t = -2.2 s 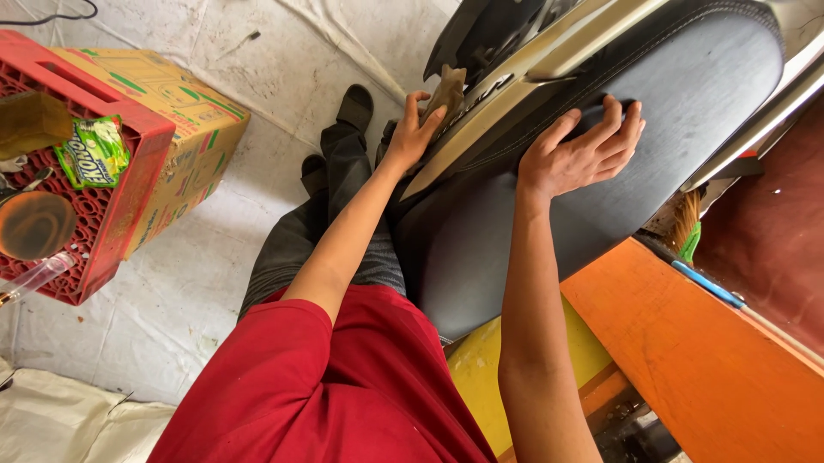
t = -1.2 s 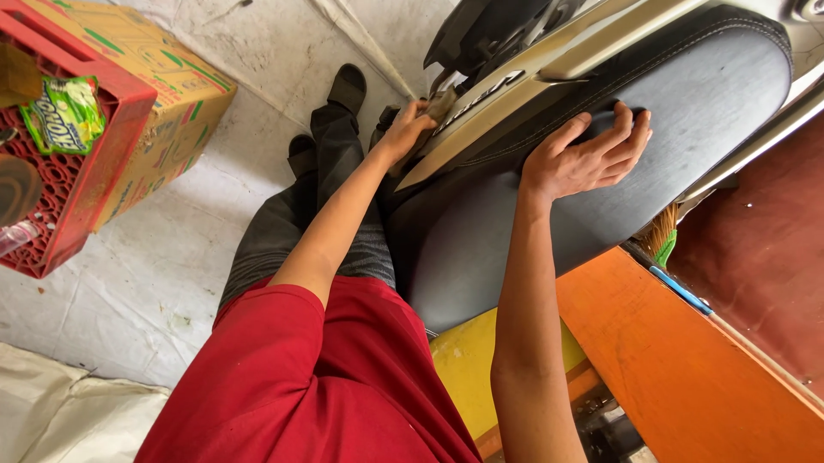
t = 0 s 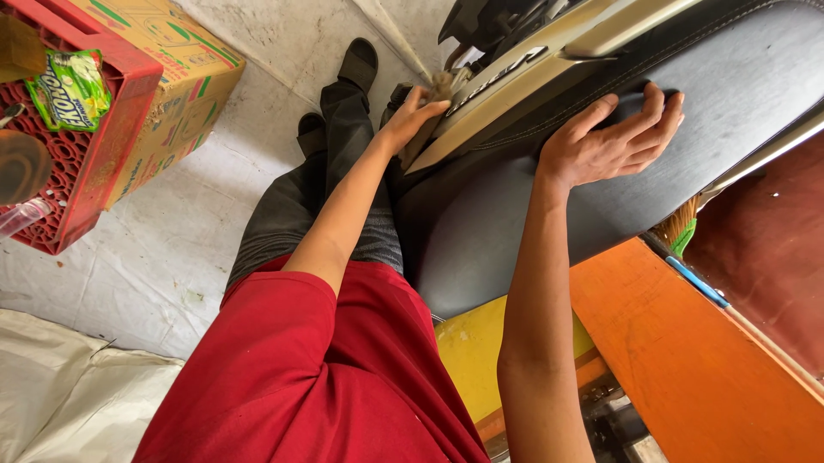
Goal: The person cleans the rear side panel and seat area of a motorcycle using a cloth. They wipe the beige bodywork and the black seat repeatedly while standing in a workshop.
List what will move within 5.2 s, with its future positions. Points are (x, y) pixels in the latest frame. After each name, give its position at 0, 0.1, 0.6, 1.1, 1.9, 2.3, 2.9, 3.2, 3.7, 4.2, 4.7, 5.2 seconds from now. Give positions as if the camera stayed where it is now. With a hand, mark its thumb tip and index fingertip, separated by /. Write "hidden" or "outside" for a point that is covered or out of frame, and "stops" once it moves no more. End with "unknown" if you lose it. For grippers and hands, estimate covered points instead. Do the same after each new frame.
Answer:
brown cleaning cloth: (440, 90) (457, 76) (423, 100) (471, 61) (457, 72) (467, 67) (408, 123) (500, 41) (555, 10) outside (507, 26) outside
left hand: (444, 104)/(426, 90) (459, 94)/(439, 78) (431, 109)/(430, 102) (467, 86)/(465, 64) (452, 94)/(443, 81) (477, 78)/(466, 63) (419, 127)/(400, 113) (503, 56)/(498, 44) (555, 24)/outside outside (523, 32)/outside outside
right hand: (615, 100)/(653, 84) (614, 98)/(653, 83) (614, 96)/(651, 81) (613, 96)/(651, 82) (617, 99)/(652, 86) (608, 99)/(645, 83) (600, 104)/(635, 91) (592, 109)/(624, 99) (582, 105)/(614, 97) (581, 104)/(610, 96) (574, 97)/(602, 90) (577, 95)/(612, 92)

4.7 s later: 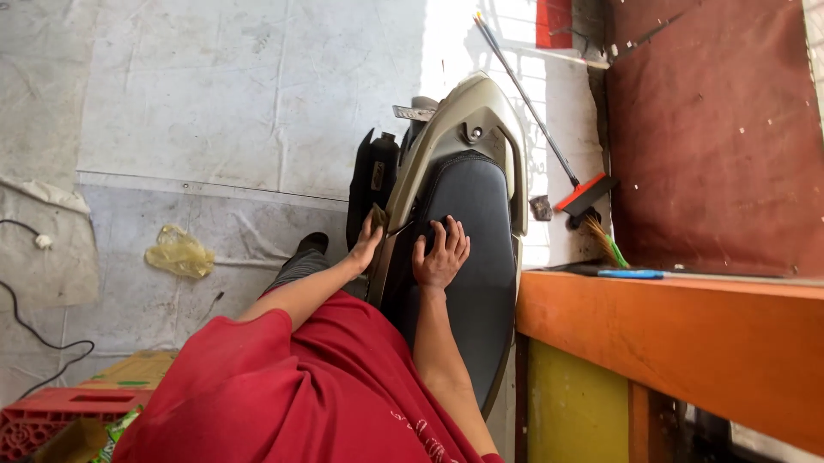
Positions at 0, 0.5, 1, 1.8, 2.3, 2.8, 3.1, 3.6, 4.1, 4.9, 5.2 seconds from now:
brown cleaning cloth: (377, 220) (410, 159) (418, 127) (430, 112) (412, 139) (416, 128) (424, 110) (403, 140) (448, 91) (439, 117) (408, 186)
left hand: (384, 219)/(376, 200) (414, 175)/(409, 153) (424, 141)/(418, 123) (433, 117)/(426, 112) (418, 143)/(410, 130) (422, 132)/(414, 124) (430, 110)/(425, 104) (409, 136)/(405, 132) (451, 98)/(445, 86) (442, 159)/(435, 122) (411, 220)/(407, 190)
right hand: (423, 236)/(434, 223) (424, 234)/(440, 220) (421, 225)/(437, 212) (420, 221)/(435, 209) (463, 201)/(470, 204) (465, 203)/(472, 205) (463, 199)/(470, 202) (466, 199)/(473, 201) (466, 206)/(473, 207) (439, 186)/(457, 184) (422, 223)/(448, 201)

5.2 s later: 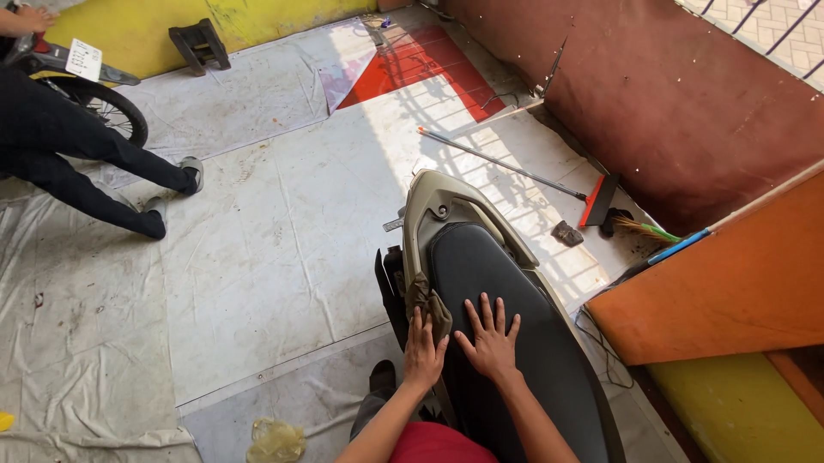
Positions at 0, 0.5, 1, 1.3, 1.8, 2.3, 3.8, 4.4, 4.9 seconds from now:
brown cleaning cloth: (426, 306) (424, 250) (426, 312) (425, 307) (432, 321) (434, 350) (424, 332) (420, 330) (408, 328)
left hand: (445, 334)/(427, 310) (445, 270)/(423, 251) (445, 333)/(423, 308) (447, 325)/(422, 303) (444, 321)/(417, 300) (452, 360)/(433, 331) (431, 336)/(410, 313) (430, 335)/(411, 312) (413, 287)/(413, 278)
right hand: (456, 332)/(467, 300) (459, 326)/(471, 291) (453, 326)/(465, 291) (452, 323)/(463, 288) (455, 320)/(467, 285) (452, 320)/(464, 285) (453, 324)/(469, 287) (427, 379)/(425, 362) (401, 356)/(416, 332)

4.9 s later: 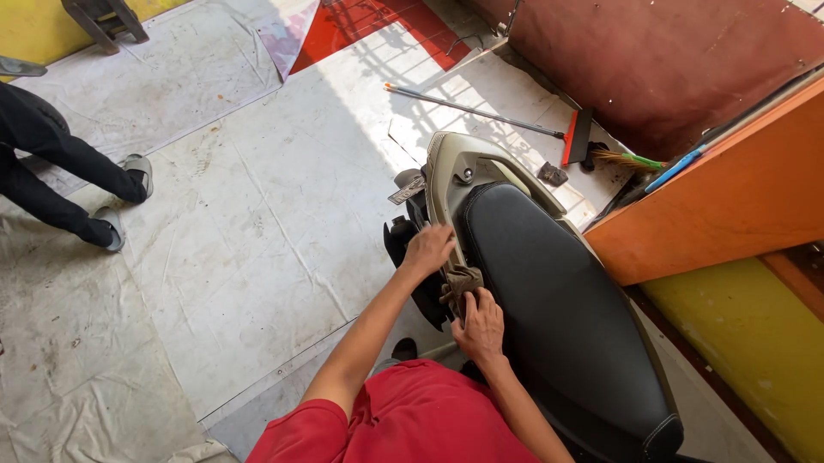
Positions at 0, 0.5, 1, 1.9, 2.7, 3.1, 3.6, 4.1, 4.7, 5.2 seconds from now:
brown cleaning cloth: (461, 286) (454, 307) (447, 302) (452, 301) (437, 269) (458, 311) (462, 331) (446, 308) (444, 301) (451, 322)
left hand: (455, 245)/(452, 235) (431, 245)/(467, 213) (428, 241)/(467, 215) (423, 237)/(455, 202) (431, 248)/(457, 210) (442, 249)/(467, 218) (438, 258)/(464, 223) (440, 254)/(468, 227) (435, 258)/(463, 224) (437, 261)/(466, 224)
right hand: (461, 314)/(471, 287) (460, 329)/(467, 305) (455, 327)/(457, 295) (459, 328)/(458, 301) (438, 289)/(444, 264) (454, 328)/(459, 302) (459, 351)/(464, 326) (451, 330)/(447, 304) (454, 321)/(435, 299) (459, 340)/(445, 322)

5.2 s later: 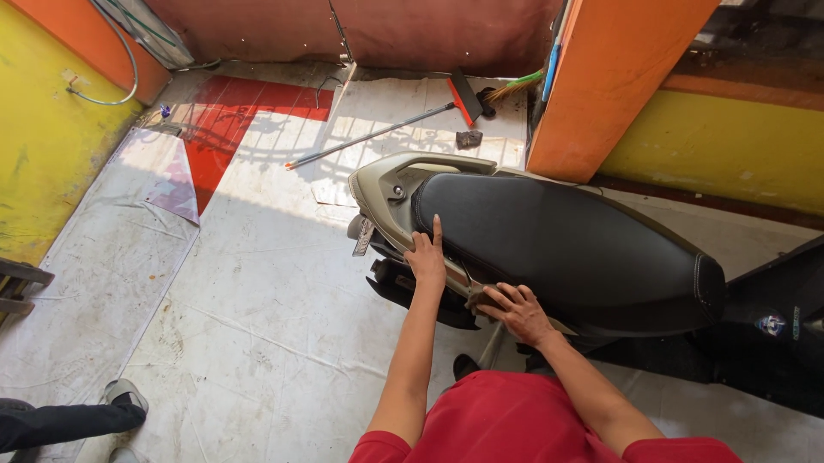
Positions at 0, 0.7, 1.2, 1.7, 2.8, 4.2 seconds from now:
brown cleaning cloth: (483, 300) (472, 278) (480, 284) (470, 278) (479, 287) (468, 312)
left hand: (434, 260)/(433, 214) (437, 253)/(435, 207) (438, 251)/(435, 205) (439, 254)/(440, 205) (524, 302)/(487, 282) (470, 297)/(445, 312)
right hand: (501, 309)/(479, 304) (480, 295)/(471, 276) (493, 297)/(484, 277) (485, 286)/(472, 263) (493, 297)/(479, 287) (527, 277)/(512, 246)

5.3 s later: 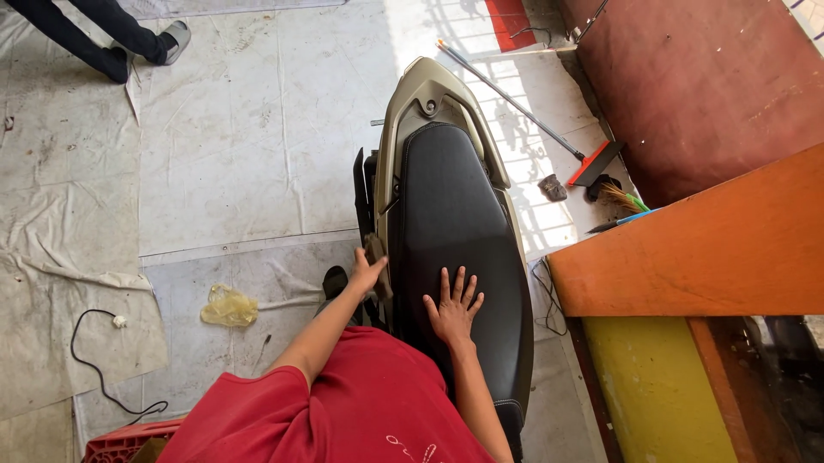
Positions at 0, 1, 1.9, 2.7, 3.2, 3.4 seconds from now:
brown cleaning cloth: (376, 261) (377, 270) (378, 259) (388, 299) (377, 281) (380, 290)
left hand: (388, 252)/(366, 243) (388, 266)/(367, 256) (393, 267)/(370, 252) (400, 291)/(373, 284) (391, 280)/(370, 272) (391, 286)/(369, 282)
right hand: (425, 295)/(446, 267) (427, 296)/(447, 267) (430, 293)/(449, 264) (431, 293)/(450, 264) (438, 279)/(443, 265) (416, 259)/(420, 258)

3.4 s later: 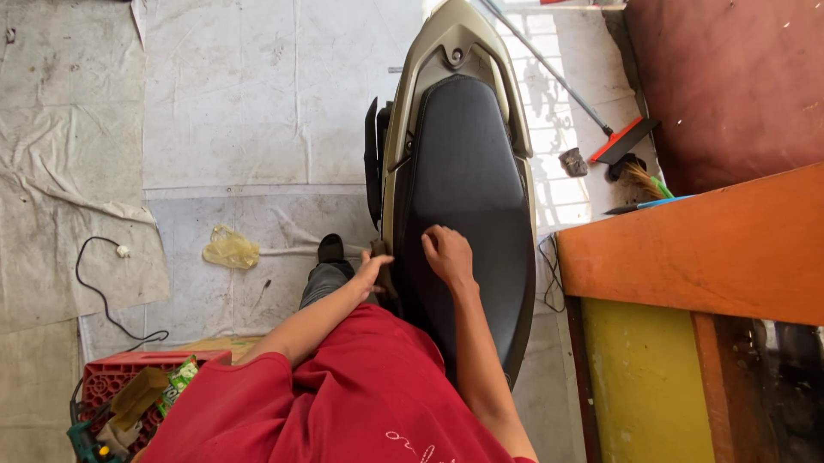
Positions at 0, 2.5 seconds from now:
brown cleaning cloth: (381, 261) (410, 253)
left hand: (394, 259)/(372, 251) (422, 257)/(409, 256)

